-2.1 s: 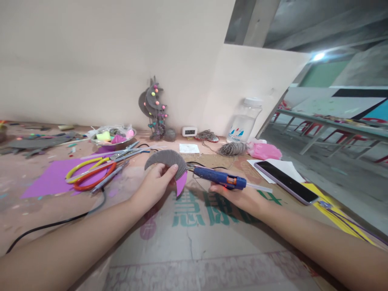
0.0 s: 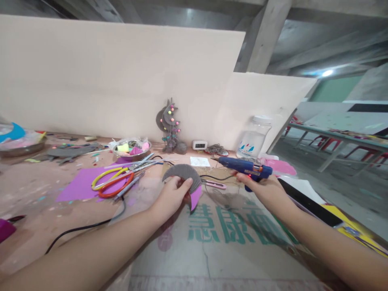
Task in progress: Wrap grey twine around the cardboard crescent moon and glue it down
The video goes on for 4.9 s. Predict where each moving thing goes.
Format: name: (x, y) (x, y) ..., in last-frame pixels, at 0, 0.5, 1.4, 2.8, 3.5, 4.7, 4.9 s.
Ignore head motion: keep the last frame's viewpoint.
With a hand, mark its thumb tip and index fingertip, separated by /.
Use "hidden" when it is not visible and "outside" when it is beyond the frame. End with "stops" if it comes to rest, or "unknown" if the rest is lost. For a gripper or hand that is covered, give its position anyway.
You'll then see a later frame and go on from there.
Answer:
blue hot glue gun: (246, 168) (217, 151) (212, 158) stops
left hand: (193, 178)/(188, 190) (194, 178)/(188, 191) (195, 180)/(190, 192) (196, 182)/(190, 194) (195, 180)/(190, 194) (201, 189)/(195, 197) (199, 188)/(197, 196)
right hand: (237, 173)/(235, 172) (216, 156)/(218, 159) (212, 181)/(206, 169) (210, 199)/(202, 195) (208, 195)/(208, 201) (205, 193)/(210, 205) (205, 190)/(211, 203)

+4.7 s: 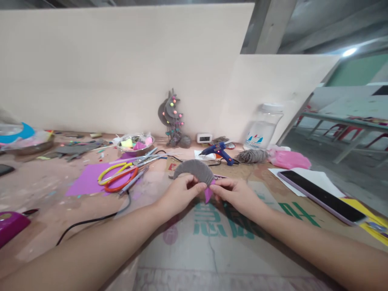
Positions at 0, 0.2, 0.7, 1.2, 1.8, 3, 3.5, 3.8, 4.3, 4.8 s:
twine-wrapped cardboard crescent moon: (198, 169) (199, 166) (204, 161) (202, 162) (198, 168) (199, 169) (199, 168) (193, 167) stops
left hand: (205, 182)/(199, 191) (204, 182)/(201, 190) (203, 182)/(204, 186) (199, 182)/(202, 178) (203, 182)/(200, 192) (204, 183)/(200, 190) (205, 179)/(201, 186) (200, 175)/(194, 186) stops
right hand: (210, 187)/(216, 199) (210, 183)/(216, 197) (213, 179)/(217, 192) (213, 181)/(215, 193) (210, 187)/(212, 196) (211, 185)/(212, 194) (209, 187)/(214, 201) (209, 186)/(213, 198) (210, 185)/(214, 191) (211, 185)/(214, 192)

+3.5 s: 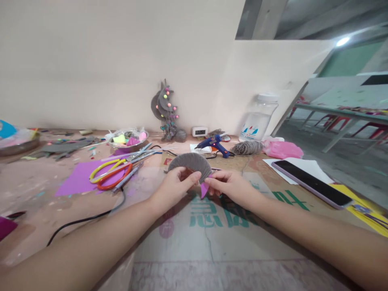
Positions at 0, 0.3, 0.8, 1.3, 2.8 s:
left hand: (201, 172)/(197, 179) (196, 168)/(190, 180) (194, 168)/(189, 179) (194, 167)/(189, 179) (199, 174)/(192, 185)
right hand: (204, 180)/(210, 193) (205, 179)/(209, 191) (206, 178)/(210, 183) (207, 178)/(210, 185) (206, 179)/(204, 178)

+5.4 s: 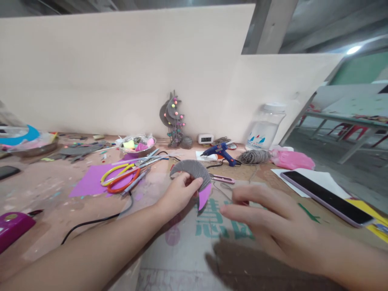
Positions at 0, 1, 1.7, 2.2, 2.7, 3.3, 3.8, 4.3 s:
right hand: (244, 215)/(229, 221) (217, 188)/(215, 195) (219, 188)/(215, 188) (222, 191)/(219, 191) (217, 186)/(212, 188) (218, 183)/(220, 193) (217, 180)/(212, 173) (211, 186)/(209, 188)

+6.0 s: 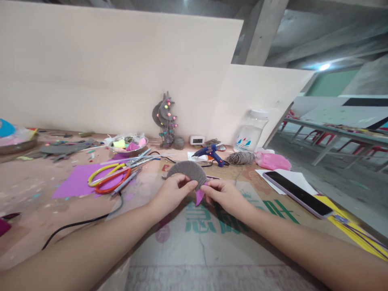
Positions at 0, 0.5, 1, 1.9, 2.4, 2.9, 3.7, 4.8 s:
twine-wrapped cardboard crescent moon: (192, 170) (193, 167) (188, 176) (187, 169) (190, 170) (185, 166) (181, 166) (182, 168)
blue hot glue gun: (209, 152) (209, 152) (209, 152) (209, 152) (210, 152) (215, 147) (226, 192) (223, 194)
left hand: (196, 182)/(191, 190) (195, 179)/(193, 190) (193, 175)/(196, 191) (191, 173)/(188, 182) (194, 176)/(190, 184) (192, 175)/(190, 182) (188, 172)/(185, 178) (189, 173)/(187, 180)
right hand: (200, 187)/(207, 200) (202, 184)/(205, 196) (207, 190)/(208, 192) (216, 166)/(214, 170) (211, 159)/(211, 155) (212, 155)/(212, 156) (217, 202)/(222, 199) (214, 200)/(214, 194)

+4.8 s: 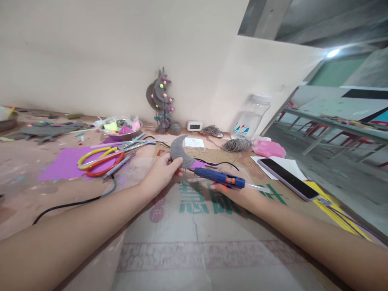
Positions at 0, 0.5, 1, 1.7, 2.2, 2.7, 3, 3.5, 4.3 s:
twine-wrapped cardboard crescent moon: (178, 152) (177, 152) (178, 152) (177, 151) (179, 152) (179, 151) (179, 151) (179, 152) (187, 164)
blue hot glue gun: (219, 178) (219, 178) (222, 175) (225, 170) (225, 169) (243, 148) (224, 139) (208, 137) (209, 139)
left hand: (186, 157)/(183, 164) (185, 158)/(183, 164) (184, 158)/(182, 164) (186, 157)/(182, 163) (188, 159)/(183, 164) (187, 159)/(183, 164) (186, 158)/(182, 164) (185, 158)/(182, 164) (187, 162)/(185, 154)
right hand: (210, 184)/(210, 178) (209, 184)/(211, 178) (213, 182)/(213, 177) (215, 176)/(218, 176) (216, 173)/(220, 175) (237, 152)/(229, 164) (222, 144)/(222, 144) (209, 145)/(213, 143) (194, 182)/(193, 185)

